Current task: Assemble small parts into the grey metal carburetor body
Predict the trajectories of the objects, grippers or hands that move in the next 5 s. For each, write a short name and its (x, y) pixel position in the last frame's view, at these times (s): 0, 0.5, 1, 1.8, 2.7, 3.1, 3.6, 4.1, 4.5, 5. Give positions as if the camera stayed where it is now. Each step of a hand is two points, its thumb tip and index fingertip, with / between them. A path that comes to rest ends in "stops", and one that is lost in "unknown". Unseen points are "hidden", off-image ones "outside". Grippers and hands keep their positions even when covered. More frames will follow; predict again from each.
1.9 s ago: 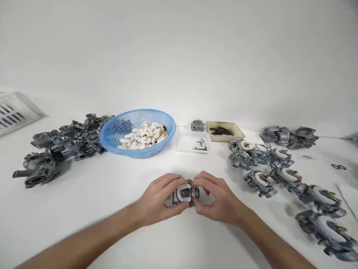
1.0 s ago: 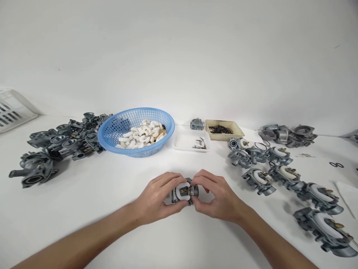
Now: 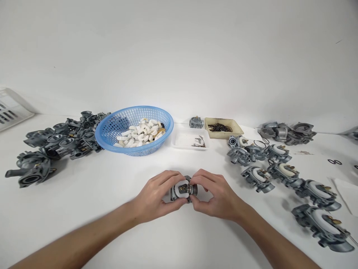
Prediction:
right hand: (195, 193)/(190, 189) (196, 192)/(190, 187) (196, 191)/(190, 187) (196, 192)/(190, 188) (196, 190)/(190, 184) (195, 194)/(190, 170) (193, 194)/(190, 182) (192, 196)/(190, 184) (195, 196)/(192, 188) (195, 198)/(190, 186)

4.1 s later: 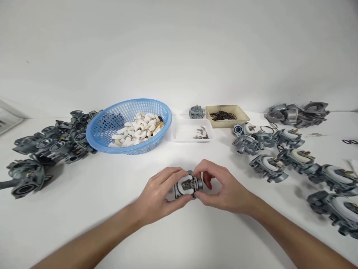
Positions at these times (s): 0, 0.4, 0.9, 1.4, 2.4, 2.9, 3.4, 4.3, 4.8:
left hand: (189, 195)/(189, 175) (190, 197)/(191, 178) (190, 198)/(191, 179) (191, 199)/(192, 180) (190, 197)/(190, 176) (184, 186)/(186, 170) stops
right hand: (198, 193)/(195, 181) (201, 193)/(198, 185) (201, 194)/(195, 183) (201, 197)/(193, 184) (203, 193)/(198, 188) (201, 183)/(196, 183) (201, 182)/(192, 179) (200, 186)/(195, 173) (196, 189)/(190, 177)

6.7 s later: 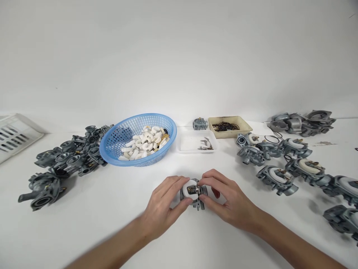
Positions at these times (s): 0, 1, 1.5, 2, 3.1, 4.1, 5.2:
grey metal carburetor body with white float: (194, 193) (193, 193) (193, 194) (193, 194) (193, 200) stops
left hand: (188, 197)/(191, 181) (189, 197)/(191, 184) (190, 201)/(192, 180) (192, 205)/(193, 178) (194, 211)/(194, 185) (193, 212)/(194, 187) (192, 209)/(194, 187)
right hand: (203, 195)/(197, 188) (204, 195)/(197, 187) (203, 196)/(197, 189) (203, 195)/(197, 186) (206, 199)/(197, 189) (206, 199)/(200, 193) (206, 200)/(200, 195)

